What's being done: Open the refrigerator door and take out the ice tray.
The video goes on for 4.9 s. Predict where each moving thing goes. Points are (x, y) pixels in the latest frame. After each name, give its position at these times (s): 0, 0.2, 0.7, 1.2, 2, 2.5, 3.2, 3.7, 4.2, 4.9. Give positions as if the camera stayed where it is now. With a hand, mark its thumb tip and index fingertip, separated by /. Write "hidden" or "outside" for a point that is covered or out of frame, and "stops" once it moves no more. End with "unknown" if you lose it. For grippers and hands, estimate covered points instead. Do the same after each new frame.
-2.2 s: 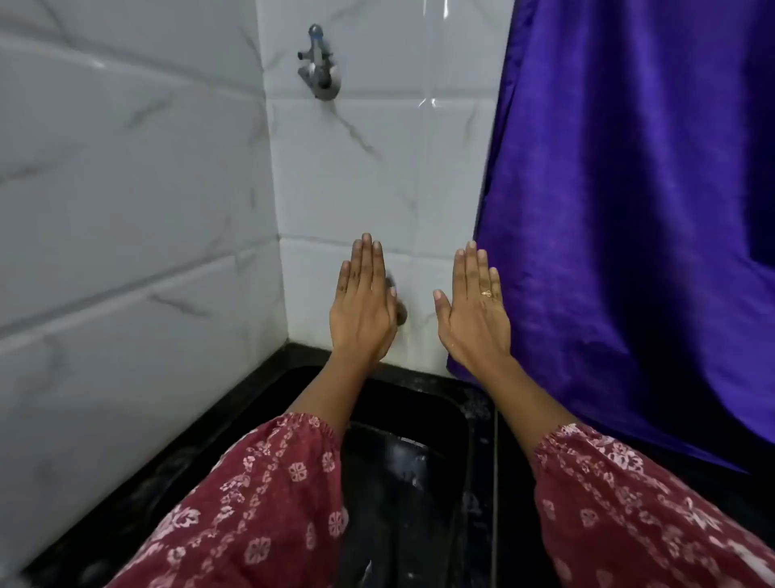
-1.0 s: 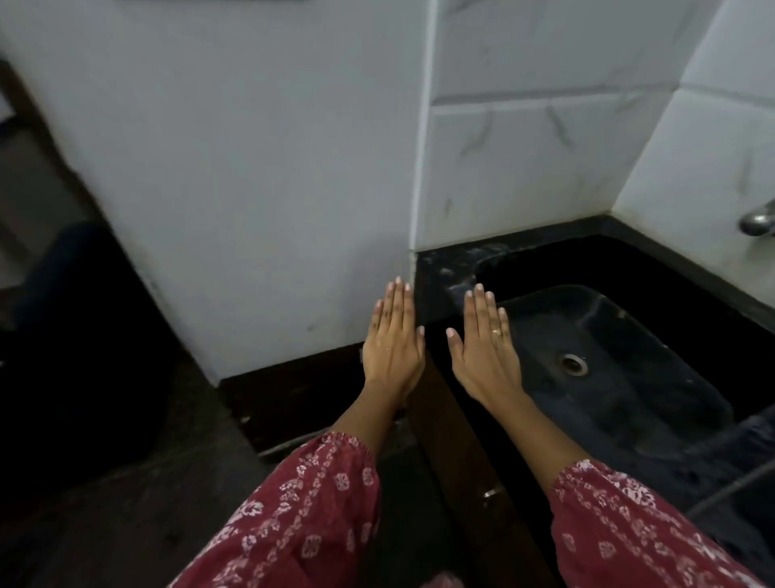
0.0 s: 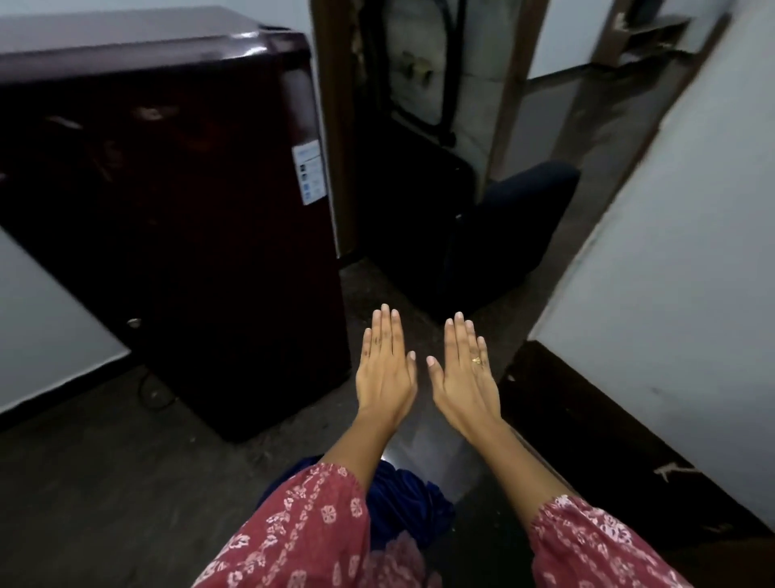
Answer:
maroon refrigerator door: (200, 236) (200, 236) (200, 236) (200, 236) (214, 203) (216, 225) (289, 250) (372, 275) (400, 267) (419, 263)
left hand: (409, 345)/(387, 308) (342, 332)/(315, 298) (192, 285)/(153, 259) (3, 234)/outside (19, 212)/outside (57, 256)/outside (260, 325)/(181, 309) (324, 345)/(294, 291) (376, 337)/(378, 269) (322, 348)/(300, 297)
right hand: (431, 356)/(453, 316) (370, 340)/(386, 299) (212, 282)/(223, 246) (27, 207)/(44, 184) (15, 209)/(25, 199) (63, 283)/(89, 233) (265, 372)/(298, 310) (369, 364)/(420, 318) (448, 336)/(495, 295) (365, 411)/(378, 377)

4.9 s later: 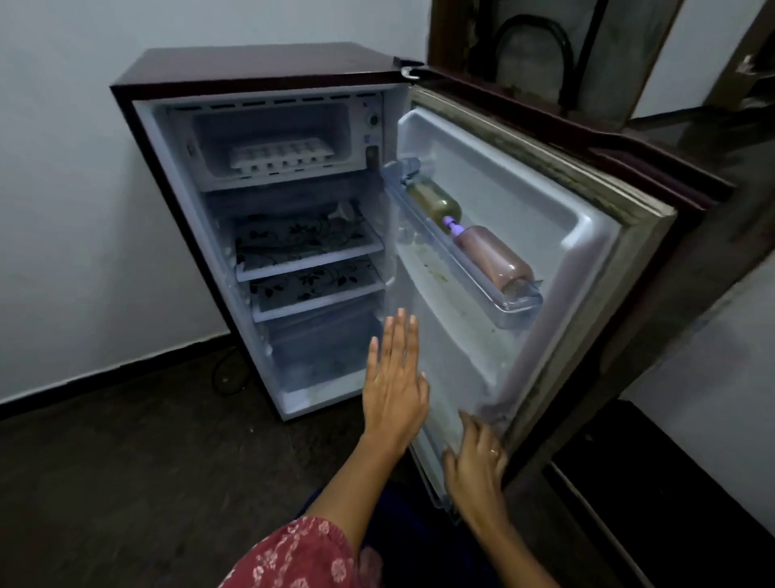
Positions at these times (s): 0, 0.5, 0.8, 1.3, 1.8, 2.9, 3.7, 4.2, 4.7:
maroon refrigerator door: (503, 297) (455, 238) stops
white ice tray: (282, 155) (282, 155) (282, 155) (282, 155) (282, 153) (317, 229) (438, 384) (631, 550) outside
left hand: (417, 371)/(406, 316) (309, 275)/(281, 241) (280, 219)/(262, 193) (261, 156)/(236, 139) (249, 156)/(228, 145) (269, 235)/(253, 216) (368, 367)/(362, 328) (532, 488)/(534, 425) outside
right hand: (446, 444)/(463, 410) (337, 272)/(351, 246) (312, 209)/(324, 192) (318, 150)/(326, 136) (316, 150)/(325, 137) (359, 239)/(383, 226) (509, 435)/(543, 417) outside unknown

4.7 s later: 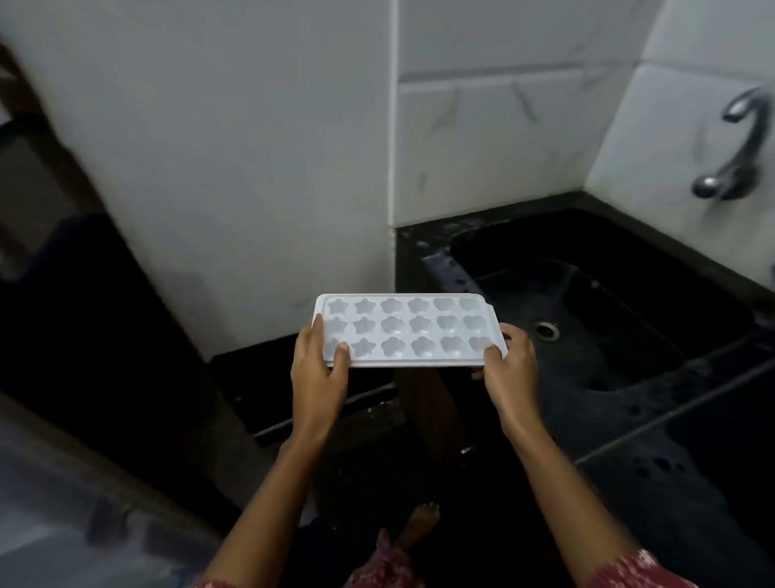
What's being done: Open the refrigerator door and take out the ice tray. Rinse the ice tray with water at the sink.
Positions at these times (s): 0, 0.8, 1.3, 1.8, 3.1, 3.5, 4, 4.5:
white ice tray: (408, 329) (566, 244) (621, 249) (611, 242) (618, 252) (619, 261) (641, 272) (628, 249)
left hand: (340, 341)/(318, 311) (508, 219)/(498, 206) (568, 224)/(568, 219) (562, 221)/(560, 219) (570, 231)/(570, 231) (572, 241)/(571, 246) (581, 247)/(588, 255) (568, 230)/(575, 234)
right hand: (492, 348)/(494, 325) (634, 283)/(650, 268) (680, 288)/(700, 285) (683, 210)/(693, 175) (690, 197)/(691, 169) (614, 246)/(644, 239) (585, 243)/(598, 230) (603, 242)/(625, 232)

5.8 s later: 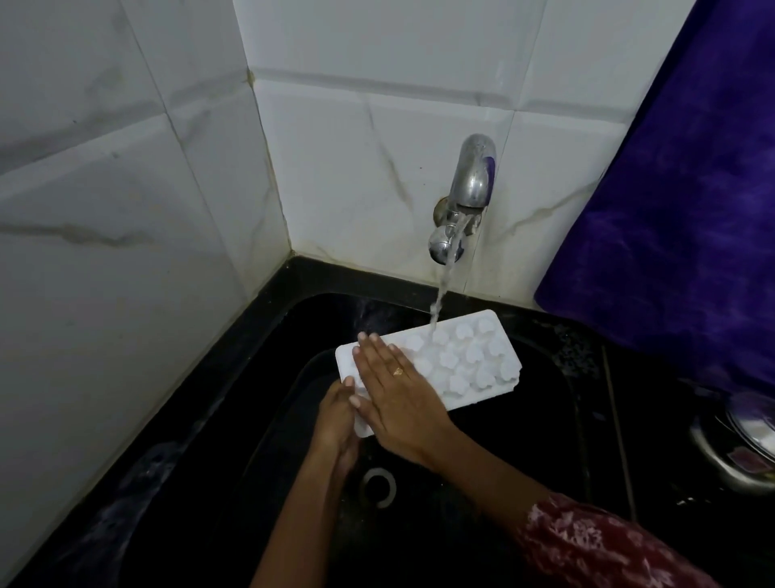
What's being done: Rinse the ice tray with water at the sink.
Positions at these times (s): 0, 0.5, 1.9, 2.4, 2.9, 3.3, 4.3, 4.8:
white ice tray: (430, 369) (385, 366) (429, 394) (494, 391) (408, 349) (369, 338) (455, 380) (426, 385)
left hand: (355, 378)/(374, 379) (288, 369)/(324, 377) (390, 406)/(350, 377) (458, 403)/(414, 366) (374, 367)/(331, 337) (336, 361)/(296, 337) (419, 394)/(380, 364) (387, 403)/(350, 371)
right hand: (352, 391)/(361, 343) (446, 347)/(458, 313) (516, 404)/(516, 373) (587, 410)/(577, 378) (496, 351)/(492, 320) (454, 332)/(454, 302) (436, 269)/(435, 226) (466, 245)/(478, 225)

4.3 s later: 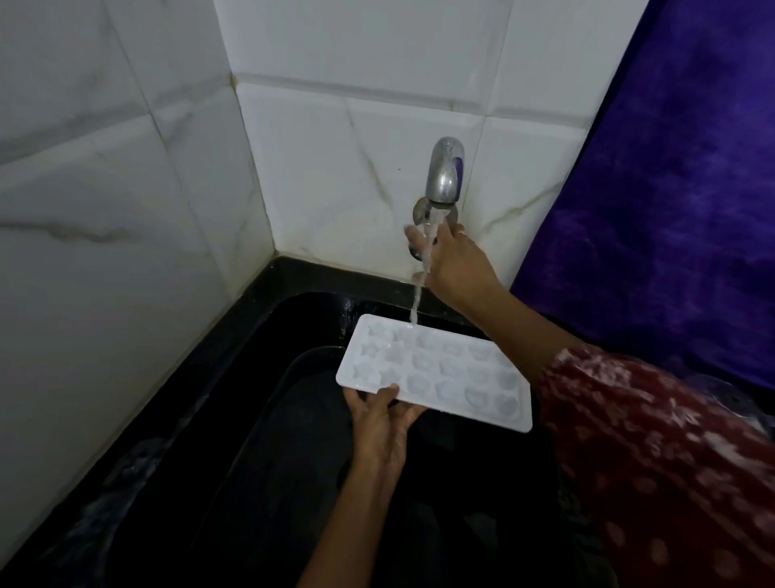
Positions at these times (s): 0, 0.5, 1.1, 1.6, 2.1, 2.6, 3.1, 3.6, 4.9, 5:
white ice tray: (436, 371) (409, 376) (396, 373) (390, 378) (387, 376) (382, 373) (383, 376) (388, 371) stops
left hand: (401, 386)/(364, 358) (371, 394)/(334, 366) (322, 382)/(332, 373) (294, 352)/(311, 347) (288, 350)/(308, 342) (282, 348)/(302, 341) (282, 352)/(303, 345) (287, 347)/(308, 340) (293, 345)/(312, 339) (293, 346)/(313, 340)
right hand: (417, 266)/(415, 225) (444, 243)/(455, 224) (479, 353)/(474, 343) (476, 356)/(471, 345) (450, 369)/(459, 347) (444, 365)/(451, 347) (442, 367)/(447, 349) (426, 366)/(430, 343) (413, 354)/(414, 337) (407, 355)/(408, 339)

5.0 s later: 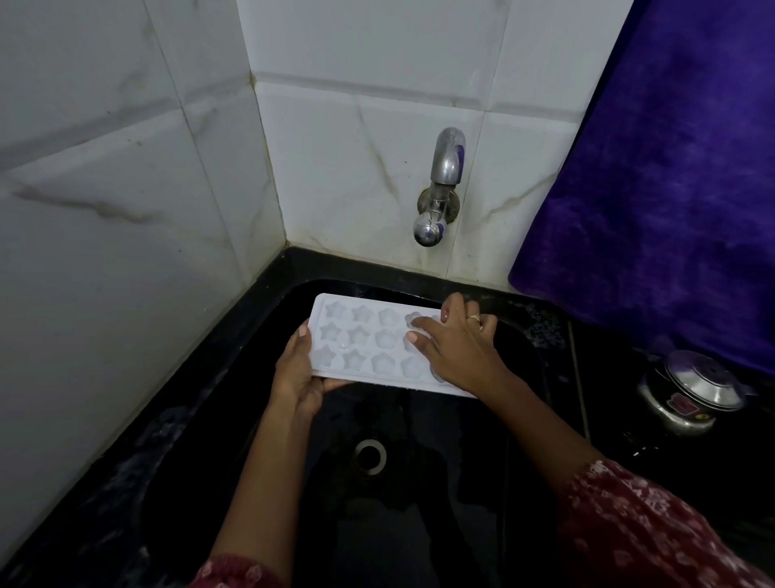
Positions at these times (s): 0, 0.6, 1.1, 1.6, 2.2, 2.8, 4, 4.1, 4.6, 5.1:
right hand: (412, 330)/(412, 317) (413, 326)/(416, 313) (419, 325)/(422, 312) (387, 327)/(387, 316) (388, 318)/(395, 308) (365, 320)/(369, 311) (339, 320)/(344, 304) (341, 319)/(347, 304) (361, 317)/(366, 294) (446, 350)/(455, 337)

